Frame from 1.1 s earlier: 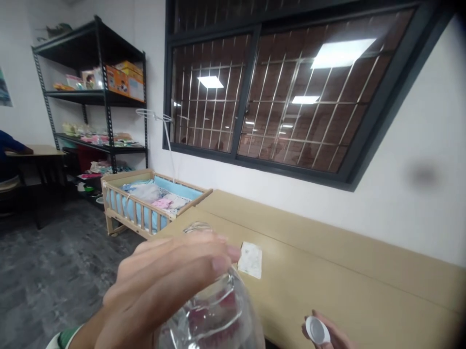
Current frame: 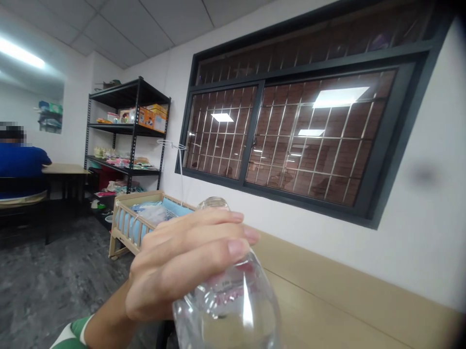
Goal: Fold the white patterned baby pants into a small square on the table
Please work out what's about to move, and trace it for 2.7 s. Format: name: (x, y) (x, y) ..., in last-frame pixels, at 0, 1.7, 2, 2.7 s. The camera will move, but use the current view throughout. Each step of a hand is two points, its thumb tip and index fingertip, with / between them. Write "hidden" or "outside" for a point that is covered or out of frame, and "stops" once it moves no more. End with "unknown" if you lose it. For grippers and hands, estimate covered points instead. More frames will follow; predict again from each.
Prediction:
clear plastic water bottle: (224, 286) hidden hidden outside

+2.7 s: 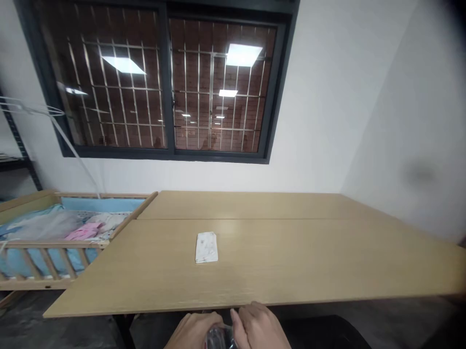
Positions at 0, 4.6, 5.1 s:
white patterned baby pants: (207, 247) outside outside
right hand: (235, 308)/(237, 329) outside outside/(91, 348)

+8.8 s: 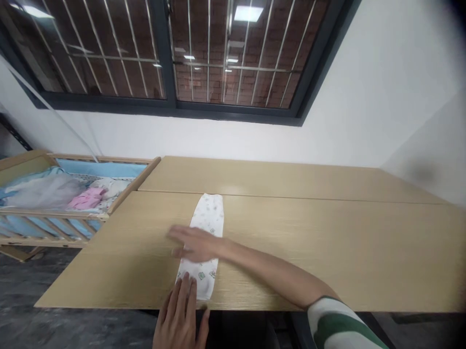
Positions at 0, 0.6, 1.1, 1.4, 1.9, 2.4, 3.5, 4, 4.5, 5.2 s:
white patterned baby pants: (204, 238) (202, 248) (211, 243) (217, 262) (218, 236) (222, 235) (216, 233) (217, 228) (218, 222) (218, 223)
left hand: (200, 307)/(198, 279) (198, 310)/(201, 288) (205, 305)/(207, 285) (197, 326)/(215, 321) (207, 214)/(208, 209) (217, 233)/(215, 223) (203, 256)/(206, 253) (210, 235)/(208, 233) (210, 220)/(202, 206) (214, 233)/(210, 213)
right hand: (172, 254)/(166, 234) (204, 201)/(201, 193) (214, 244)/(211, 246) (233, 318)/(225, 314) (223, 214)/(224, 207) (220, 211)/(218, 202) (222, 234)/(219, 229) (230, 231)/(227, 230) (228, 216)/(230, 205) (228, 230)/(225, 212)

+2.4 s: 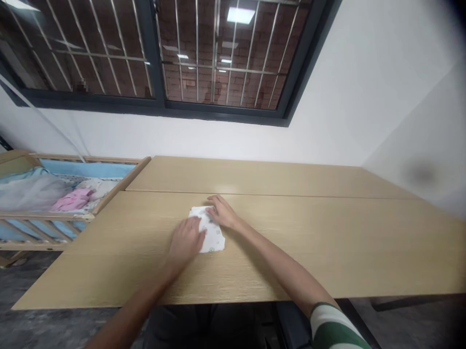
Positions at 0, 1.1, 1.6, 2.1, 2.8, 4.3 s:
white patterned baby pants: (208, 231) (202, 229) (203, 224) (205, 219) (205, 220) (209, 225)
left hand: (203, 229)/(202, 220) (188, 252)/(192, 249) (195, 231)/(194, 229) (197, 217)/(190, 204) (201, 230)/(197, 211) (219, 262)/(215, 245)
right hand: (207, 208)/(206, 200) (207, 230)/(205, 225) (216, 227)/(213, 226) (215, 213)/(217, 202) (214, 226)/(212, 209) (206, 238)/(194, 229)

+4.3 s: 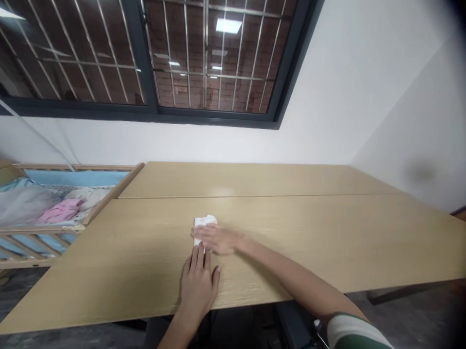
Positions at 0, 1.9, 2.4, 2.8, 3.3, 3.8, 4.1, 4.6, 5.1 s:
white patterned baby pants: (205, 229) outside outside outside (204, 249) (203, 238) (203, 235) (201, 238) (195, 240)
right hand: (202, 243)/(190, 234) outside outside/(146, 342) (191, 311)/(191, 283) (232, 204)/(228, 202) (224, 200)/(224, 199) (226, 198)/(227, 197) (226, 201)/(227, 201) (211, 190)/(213, 186)

